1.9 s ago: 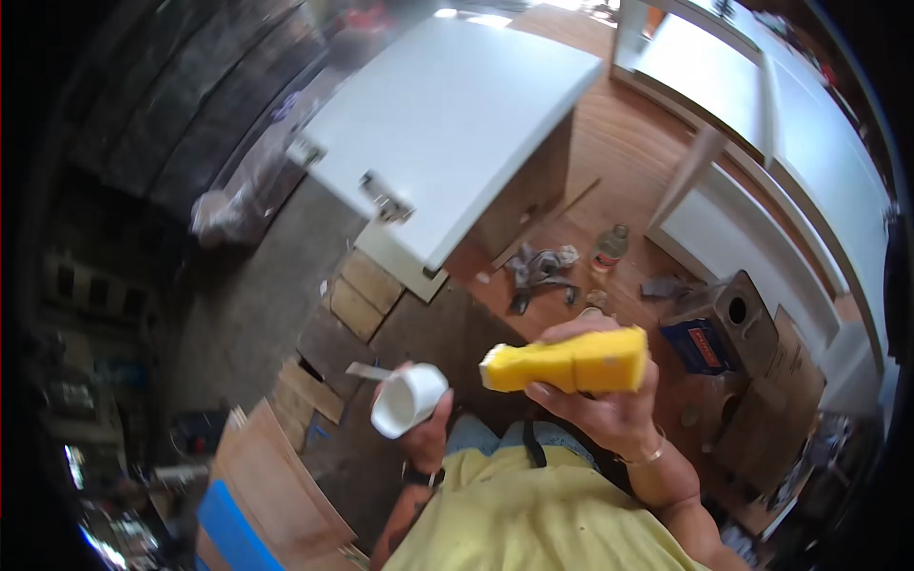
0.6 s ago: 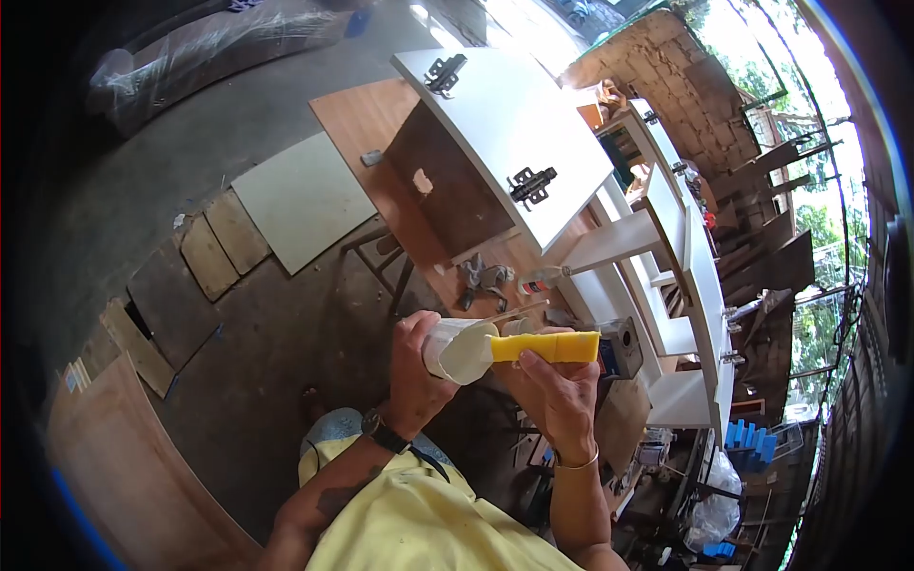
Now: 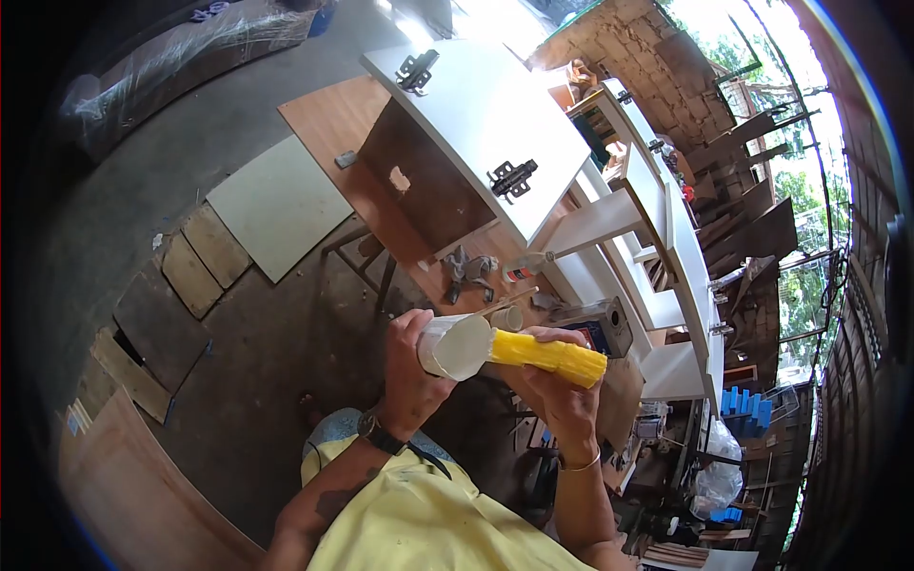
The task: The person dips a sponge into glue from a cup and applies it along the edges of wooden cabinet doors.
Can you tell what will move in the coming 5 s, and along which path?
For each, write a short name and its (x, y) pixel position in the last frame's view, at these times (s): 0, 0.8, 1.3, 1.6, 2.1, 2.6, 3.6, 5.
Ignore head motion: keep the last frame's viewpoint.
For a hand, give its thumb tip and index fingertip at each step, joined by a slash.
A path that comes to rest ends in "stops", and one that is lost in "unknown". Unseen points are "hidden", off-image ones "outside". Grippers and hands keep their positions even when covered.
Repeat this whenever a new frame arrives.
yellow sponge: (547, 355) (541, 335) (579, 327) (589, 311) (576, 262) (579, 238) (569, 252) (578, 219)
white glue cup with stir stick: (456, 347) (449, 343) (477, 320) (492, 298) (428, 299) (402, 296) (404, 289) (389, 293)
left hand: (463, 360)/(429, 313) (460, 354)/(427, 307) (487, 335)/(461, 291) (504, 312)/(481, 270) (457, 299)/(408, 275) (434, 293)/(379, 275) (434, 284)/(382, 267) (419, 287)/(367, 270)
right hand: (521, 368)/(537, 340) (542, 327)/(527, 324) (567, 334)/(574, 309) (560, 315)/(585, 294) (545, 260)/(564, 247) (550, 236)/(568, 227) (539, 247)/(558, 232) (555, 228)/(563, 215)

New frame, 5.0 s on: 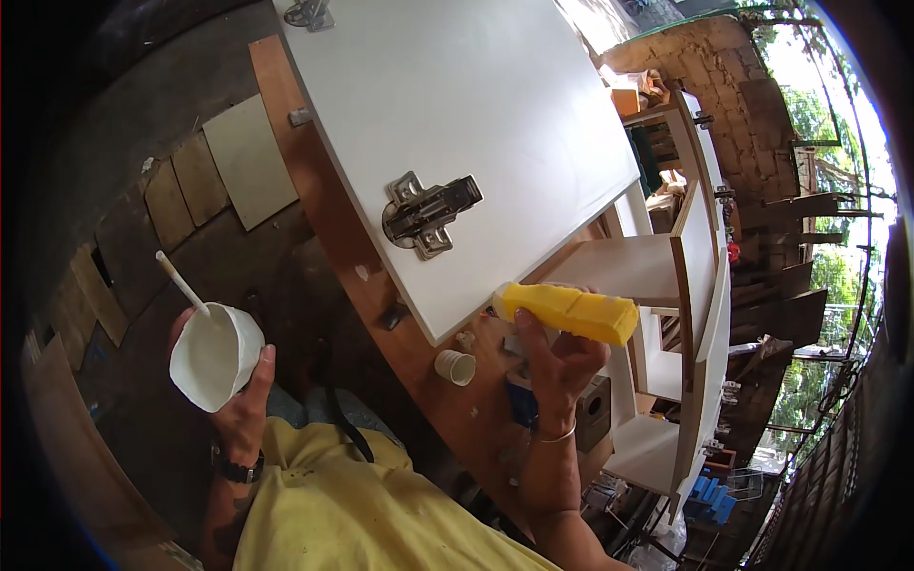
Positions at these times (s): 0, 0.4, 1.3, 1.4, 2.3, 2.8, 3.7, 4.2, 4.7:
yellow sponge: (567, 310) (511, 367) (531, 381) (530, 365) (586, 298) (613, 257) (500, 346) (486, 396) (492, 409)
white glue cup with stir stick: (216, 355) (209, 357) (191, 365) (189, 365) (164, 359) (163, 357) (169, 373) (160, 391) (156, 402)
left hand: (263, 352)/(197, 314) (255, 355)/(192, 316) (227, 359)/(185, 329) (226, 358)/(181, 324) (216, 351)/(160, 315) (219, 355)/(158, 308) (223, 372)/(156, 317) (210, 385)/(147, 338) (205, 395)/(141, 351)
right hand: (518, 312)/(541, 295) (452, 363)/(478, 338) (480, 363)/(517, 349) (487, 346)/(520, 334) (561, 286)/(576, 275) (600, 251)/(597, 242) (494, 373)/(513, 346) (485, 417)/(499, 392) (492, 430)/(501, 400)

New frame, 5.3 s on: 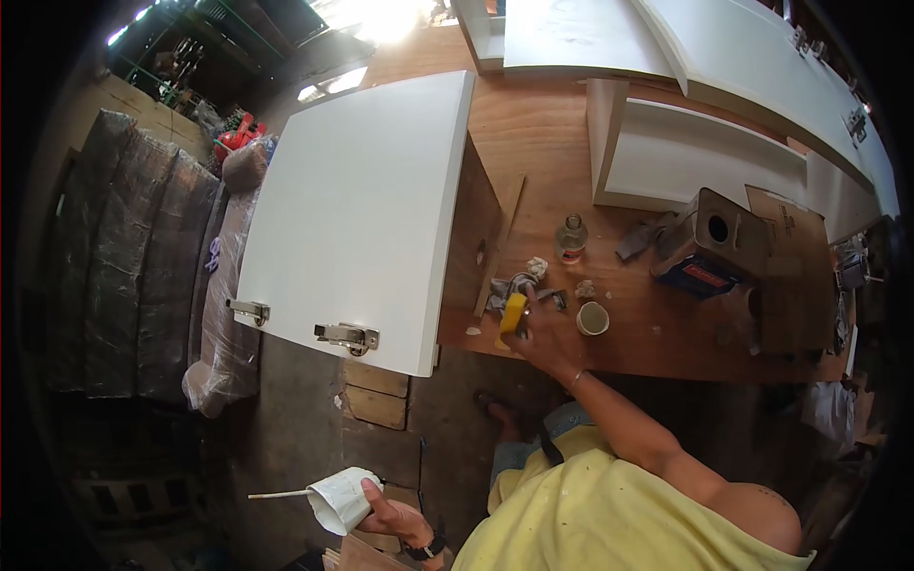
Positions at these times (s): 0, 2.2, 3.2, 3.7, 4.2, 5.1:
yellow sponge: (513, 315) (489, 172) (481, 228) (502, 336) (547, 261) (490, 210)
white glue cup with stir stick: (343, 500) (339, 509) (342, 493) (343, 475) (346, 486) (341, 494)
left hand: (362, 483)/(326, 484) (357, 492)/(325, 491) (348, 468)/(315, 470) (344, 448)/(313, 450) (349, 454)/(318, 454) (359, 473)/(328, 473)
right hand: (506, 338)/(509, 310) (458, 180)/(474, 176) (447, 238)/(461, 234) (468, 356)/(478, 338) (520, 271)/(520, 266) (460, 221)/(471, 219)

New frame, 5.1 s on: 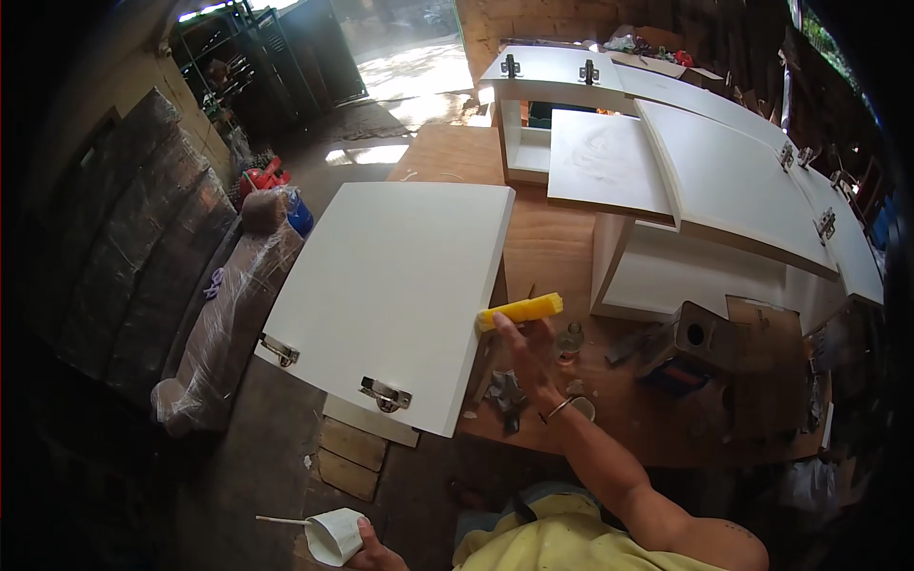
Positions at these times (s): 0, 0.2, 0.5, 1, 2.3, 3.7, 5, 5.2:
yellow sponge: (520, 310) (506, 362) (502, 427) (535, 284) (504, 459) (231, 461) (409, 540) (427, 529)
white glue cup with stir stick: (336, 535) (339, 539) (344, 543) (336, 545) (354, 532) (252, 465) (340, 474) (298, 441)
left hand: (360, 518)/(325, 514) (361, 522)/(327, 519) (371, 531)/(330, 527) (361, 530)/(329, 525) (378, 518)/(340, 515) (269, 472)/(233, 440) (359, 495)/(328, 439) (324, 466)/(298, 411)
right hand: (497, 315)/(503, 315) (478, 374)/(487, 364) (477, 443)/(481, 428) (521, 284)/(524, 283) (474, 474)/(495, 447) (231, 468)/(230, 458) (395, 537)/(426, 518) (419, 529)/(444, 513)

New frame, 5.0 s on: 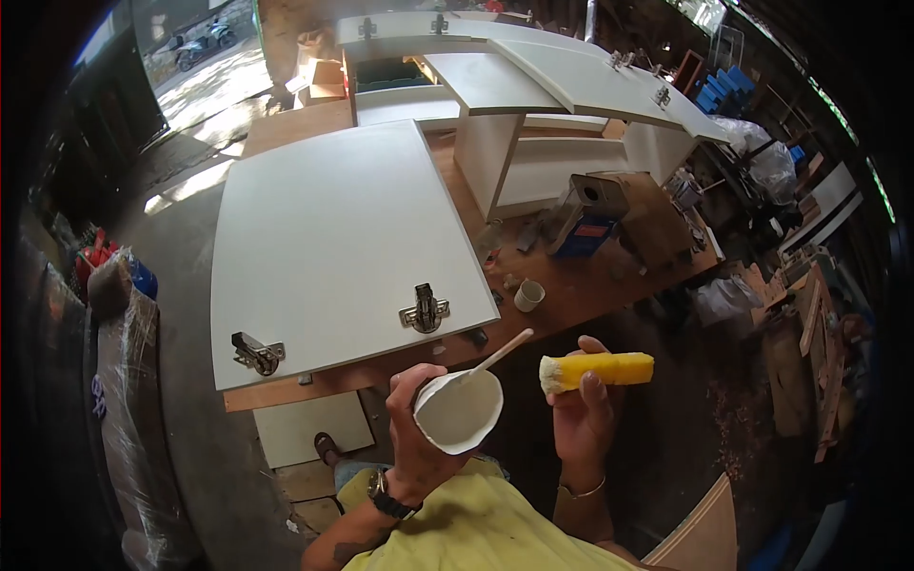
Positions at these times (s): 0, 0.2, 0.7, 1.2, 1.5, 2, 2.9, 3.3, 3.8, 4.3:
yellow sponge: (597, 371) (581, 371) (540, 360) (527, 343) (509, 348) (526, 339) (513, 335) (534, 327) (468, 351) (437, 361)
white glue cup with stir stick: (458, 410) (375, 424) (204, 419) (180, 409) (184, 406) (184, 408) (186, 415) stops
left hand: (485, 420)/(427, 374) (420, 432)/(361, 380) (246, 429)/(191, 377) (208, 403)/(177, 384) (207, 400)/(187, 389) (206, 400)/(187, 391) (211, 411)/(183, 398) (212, 413)/(178, 398) (205, 409)/(182, 400) (205, 410)/(188, 401)
right hand: (592, 373)/(584, 348) (583, 369)/(574, 352) (513, 360)/(533, 343) (494, 340)/(519, 329) (481, 345)/(503, 334) (495, 336)/(521, 329) (484, 339)/(503, 331) (502, 328)/(525, 323) (439, 354)/(457, 345) (411, 363)/(426, 357)

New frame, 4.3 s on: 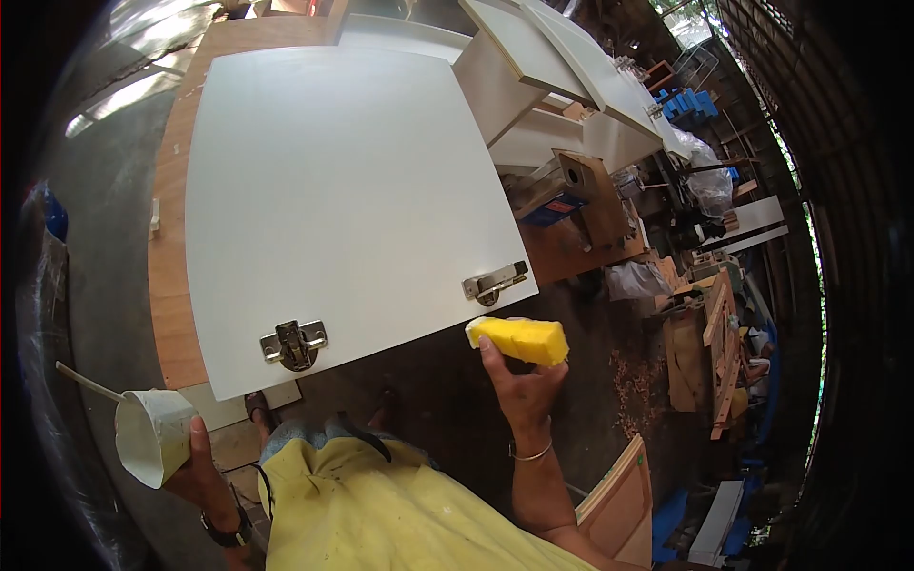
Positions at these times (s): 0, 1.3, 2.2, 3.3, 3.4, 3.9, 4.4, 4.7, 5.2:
yellow sponge: (518, 338) (559, 317) (465, 367) (479, 366) (504, 351) (425, 379) (410, 384) (350, 445) (458, 472)
white glue cup with stir stick: (154, 435) (149, 435) (150, 438) (145, 432) (143, 430) (143, 427) (136, 422) (124, 422) (76, 386)
left hand: (180, 420)/(150, 410) (172, 417)/(140, 409) (174, 422)/(135, 413) (176, 419)/(118, 408) (169, 415)/(122, 404) (174, 415)/(116, 403) (168, 412)/(112, 396) (151, 410)/(101, 393) (105, 389)/(65, 344)
right hand: (484, 340)/(504, 333) (528, 316)/(547, 310) (428, 363)/(453, 350) (434, 359)/(459, 348) (463, 344)/(492, 335) (384, 372)/(404, 359) (367, 373)/(391, 364) (310, 422)/(319, 415) (443, 475)/(466, 447)

